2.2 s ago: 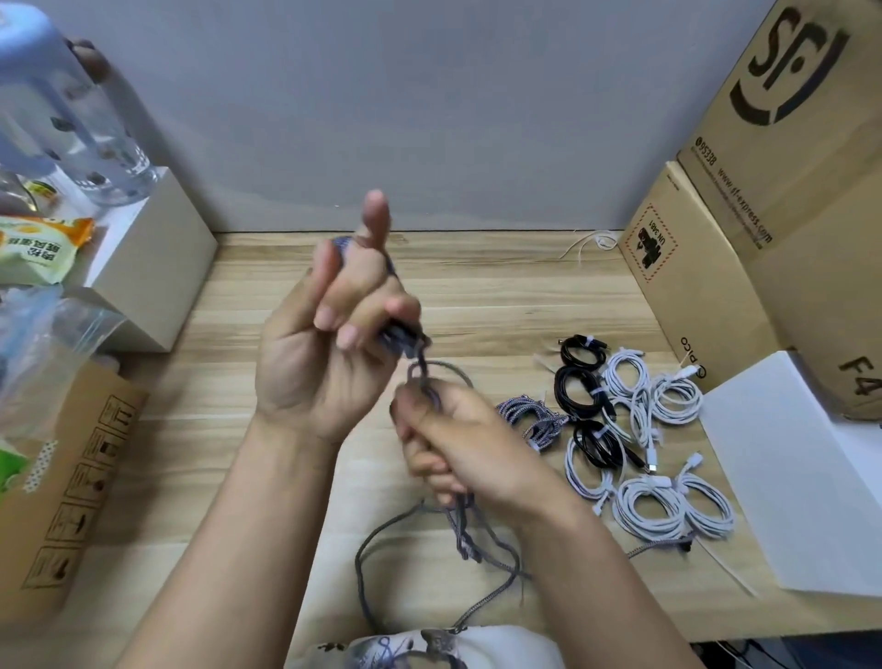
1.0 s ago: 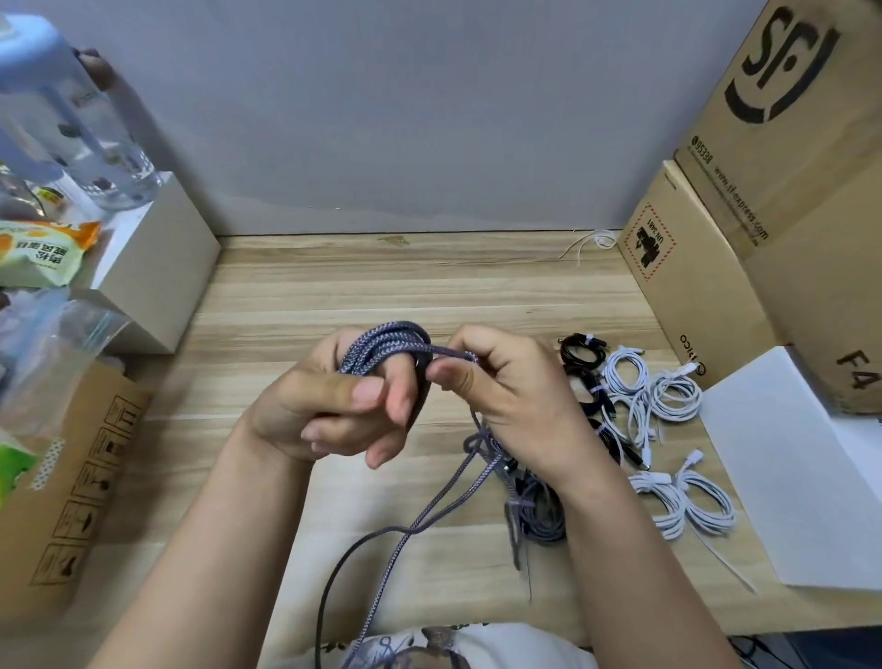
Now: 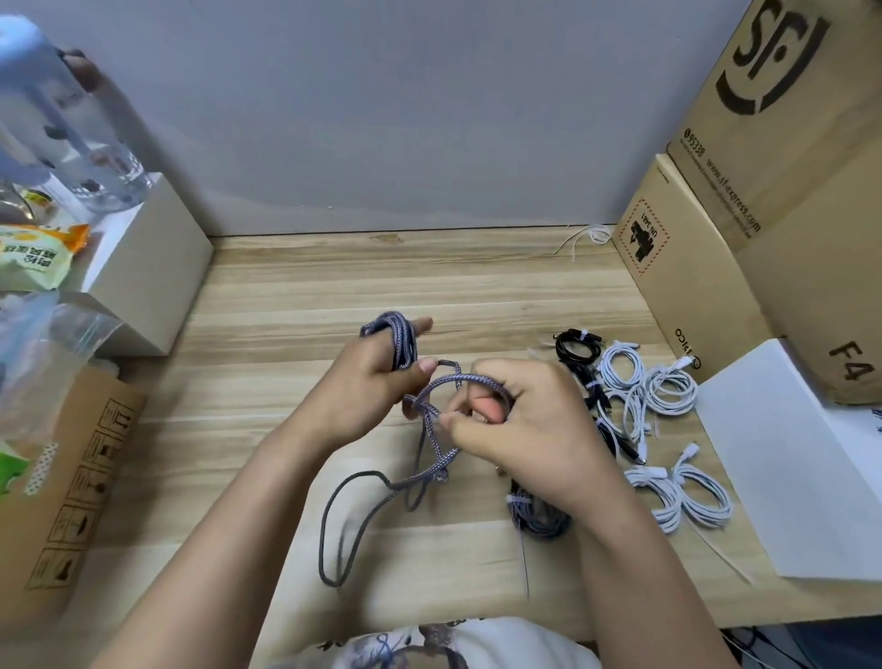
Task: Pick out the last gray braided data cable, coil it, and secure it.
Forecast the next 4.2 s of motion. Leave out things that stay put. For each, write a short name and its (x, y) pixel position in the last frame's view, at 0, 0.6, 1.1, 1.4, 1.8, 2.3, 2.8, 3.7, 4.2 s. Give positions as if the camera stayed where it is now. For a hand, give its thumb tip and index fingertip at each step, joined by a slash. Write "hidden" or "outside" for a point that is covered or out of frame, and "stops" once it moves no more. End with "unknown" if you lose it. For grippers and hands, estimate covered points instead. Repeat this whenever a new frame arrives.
gray braided data cable: (402, 352) (385, 352) (390, 358) (390, 360) (397, 358) (335, 343) (364, 331) (351, 316) (368, 319)
left hand: (430, 360)/(440, 347) (433, 382)/(430, 352) (418, 373)/(418, 384) (407, 359)/(405, 385) (407, 363)/(403, 387) (347, 337)/(352, 350) (377, 340)/(374, 366) (367, 313)/(370, 343) (389, 324)/(402, 325)
right hand: (450, 419)/(490, 418) (506, 322)/(503, 388) (487, 325)/(474, 341) (403, 368)/(435, 380) (416, 362)/(418, 356) (438, 472)/(404, 495) (380, 372)/(389, 371) (394, 368)/(401, 358) (472, 324)/(462, 331)

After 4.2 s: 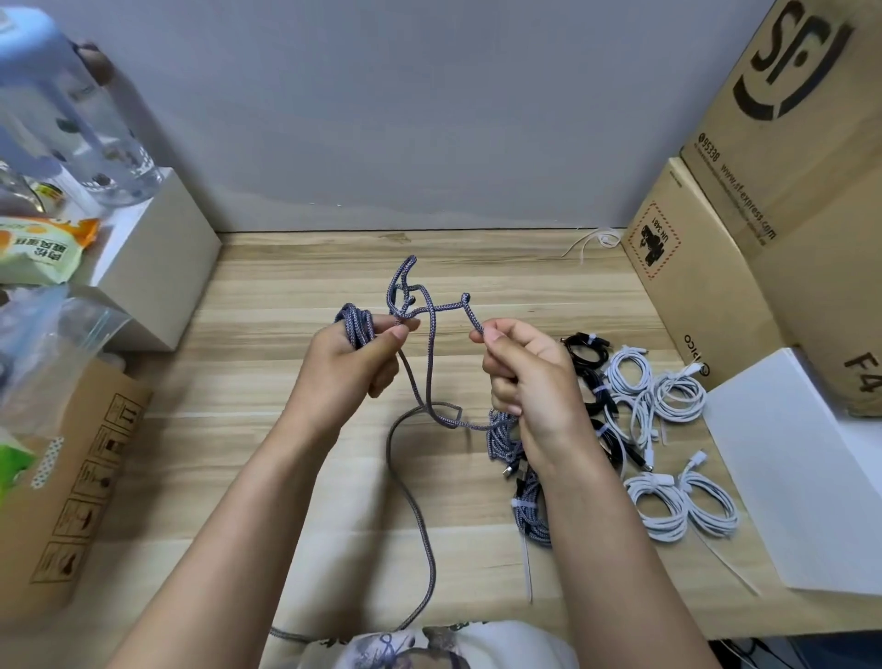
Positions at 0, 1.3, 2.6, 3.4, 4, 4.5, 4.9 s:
gray braided data cable: (379, 320) (388, 329) (302, 285) (420, 393) (401, 329) (340, 296) (401, 370)
left hand: (400, 326)/(414, 326) (436, 333)/(436, 337) (293, 228)/(274, 248) (453, 367)/(424, 428) (360, 307)/(357, 356) (382, 279)/(379, 298) (445, 422)/(435, 418)
right hand: (484, 327)/(475, 334) (442, 332)/(445, 310) (355, 446)/(415, 486) (481, 384)/(469, 326) (475, 410)/(455, 402) (479, 434)/(445, 437) (491, 394)/(490, 374)

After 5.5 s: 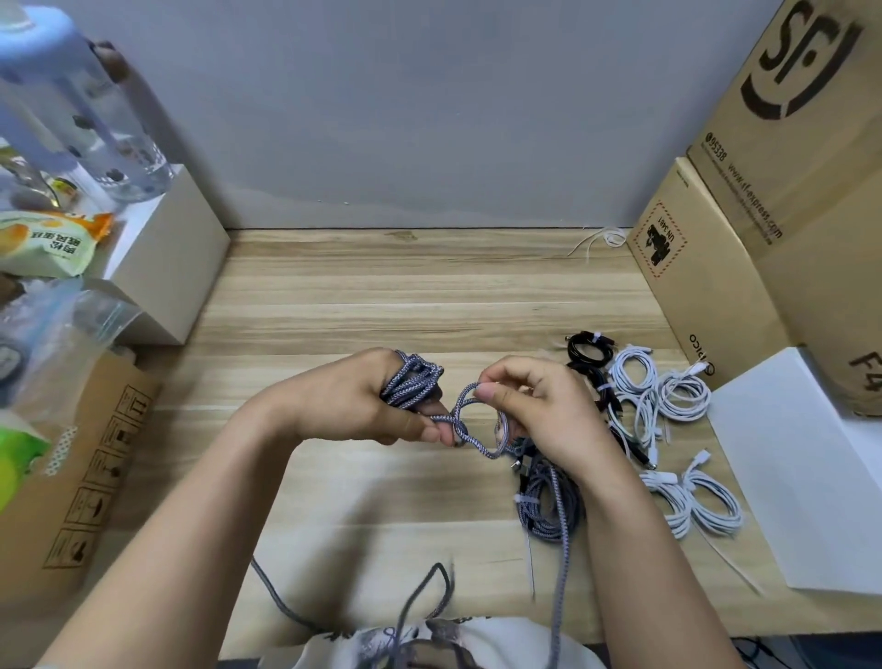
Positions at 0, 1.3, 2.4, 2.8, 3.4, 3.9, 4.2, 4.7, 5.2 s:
gray braided data cable: (413, 382) (332, 349) (430, 391) (410, 316) (392, 298) (440, 355) (477, 417) (410, 294) (417, 328)
left hand: (445, 441)/(447, 438) (315, 314)/(275, 386) (458, 442)/(440, 438) (375, 283)/(363, 334) (444, 299)/(445, 318) (481, 413)/(451, 410) (504, 453)/(441, 450) (382, 218)/(392, 230) (463, 327)/(461, 319)
right hand: (473, 387)/(475, 394) (511, 322)/(512, 360) (446, 370)/(443, 366) (432, 395)/(448, 396) (466, 440)/(450, 448) (537, 369)/(505, 353) (575, 323)/(545, 302) (486, 418)/(459, 431) (481, 420)/(475, 440)

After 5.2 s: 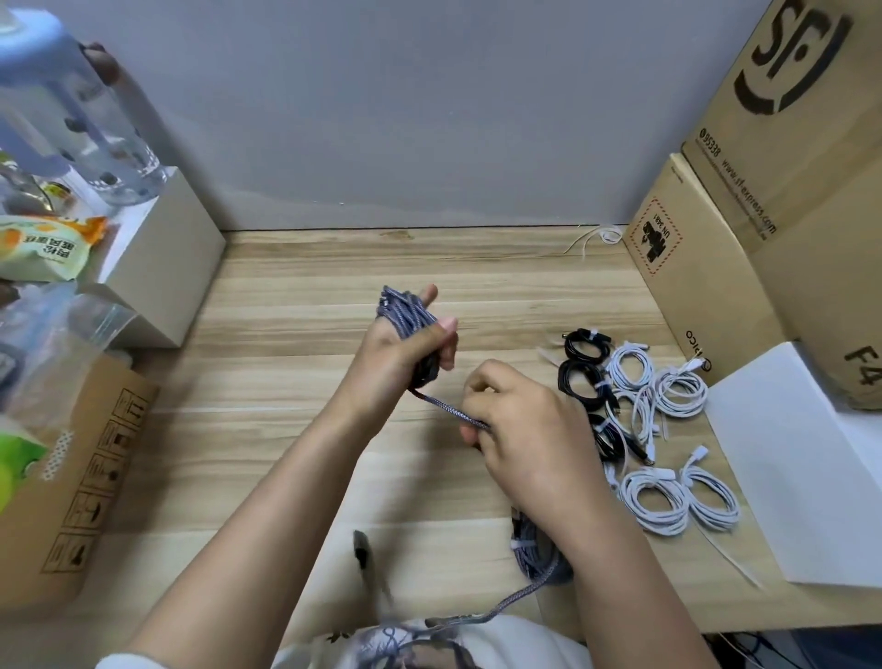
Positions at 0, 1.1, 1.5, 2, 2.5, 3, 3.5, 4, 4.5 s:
gray braided data cable: (411, 328) (401, 309) (420, 360) (418, 380) (403, 329) (445, 393) (463, 434) (464, 398) (473, 338)
left hand: (457, 326)/(456, 319) (368, 245)/(408, 242) (442, 321)/(471, 332) (444, 327)/(459, 415) (369, 260)/(445, 282) (461, 322)/(498, 404) (479, 336)/(472, 480) (477, 307)/(488, 403) (451, 264)/(467, 321)
right hand: (476, 419)/(471, 440) (450, 397)/(428, 399) (436, 412)/(441, 409) (477, 367)/(473, 358) (442, 400)/(433, 382) (441, 411)/(460, 387) (416, 458)/(422, 403) (424, 383)/(439, 347) (444, 306)/(451, 289)

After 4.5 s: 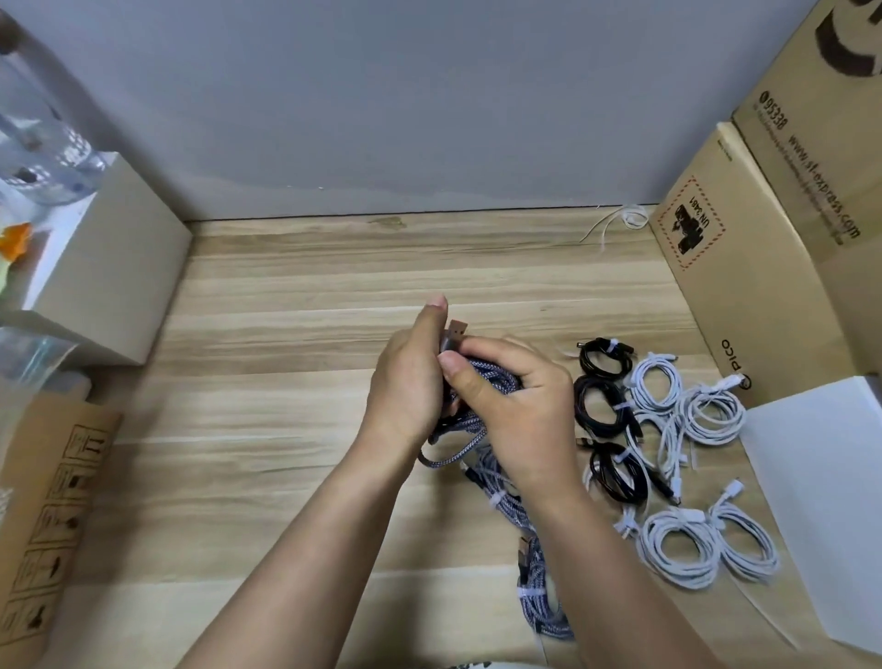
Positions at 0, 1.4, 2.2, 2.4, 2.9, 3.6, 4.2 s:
gray braided data cable: (471, 397) (475, 285) (461, 311) (450, 333) (438, 397) (440, 407) (458, 421)
white zip tie: (616, 221) (616, 221) (484, 277) (488, 333) (470, 452) (501, 453) (493, 451)
left hand: (444, 293)/(464, 375) (476, 280)/(474, 290) (467, 305)/(464, 321) (468, 326)/(460, 331) (448, 399)/(455, 384) (457, 425)/(444, 402) (473, 446)/(467, 410)
right hand: (433, 357)/(442, 337) (546, 251)/(572, 239) (507, 337)/(507, 323) (511, 431)/(501, 398) (479, 505)/(491, 492) (511, 449)/(496, 444) (499, 433)/(534, 490)

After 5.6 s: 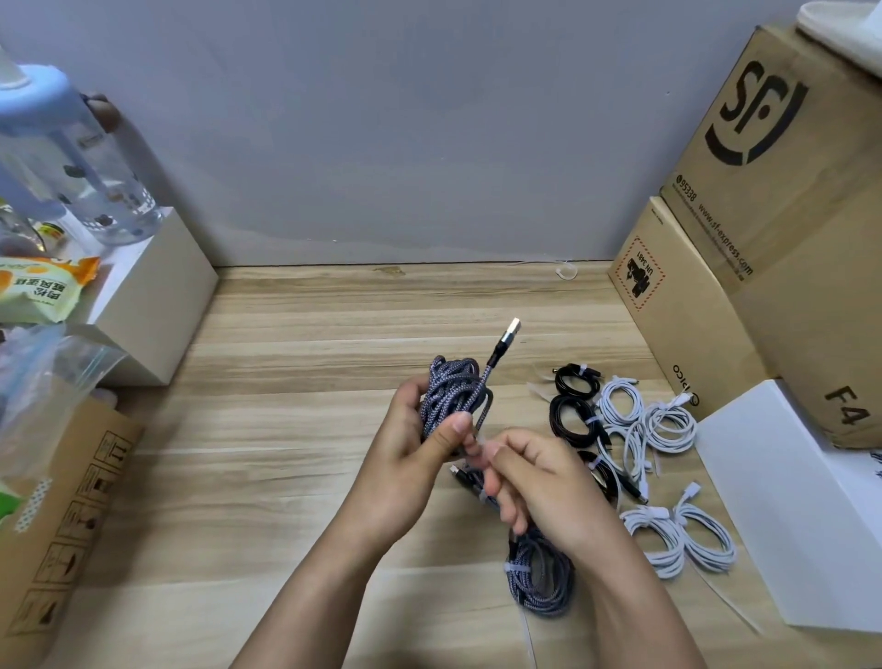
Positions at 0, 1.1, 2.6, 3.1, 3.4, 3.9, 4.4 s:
gray braided data cable: (453, 393) (468, 403) (432, 387) (443, 385) (447, 386) (455, 389) (447, 389)
white zip tie: (477, 447) (490, 444) (457, 439) (430, 409) (430, 410) (436, 406) (432, 413)
left hand: (476, 411)/(461, 382) (478, 439)/(476, 389) (460, 400)/(439, 389) (467, 408)/(450, 390) (459, 410)/(455, 390) (477, 418)/(461, 391) (463, 406)/(452, 394)
right hand: (482, 440)/(482, 474) (498, 421)/(497, 453) (472, 447)/(445, 473) (455, 423)/(484, 489) (455, 429)/(486, 489) (460, 416)/(496, 481) (461, 431)/(467, 488)

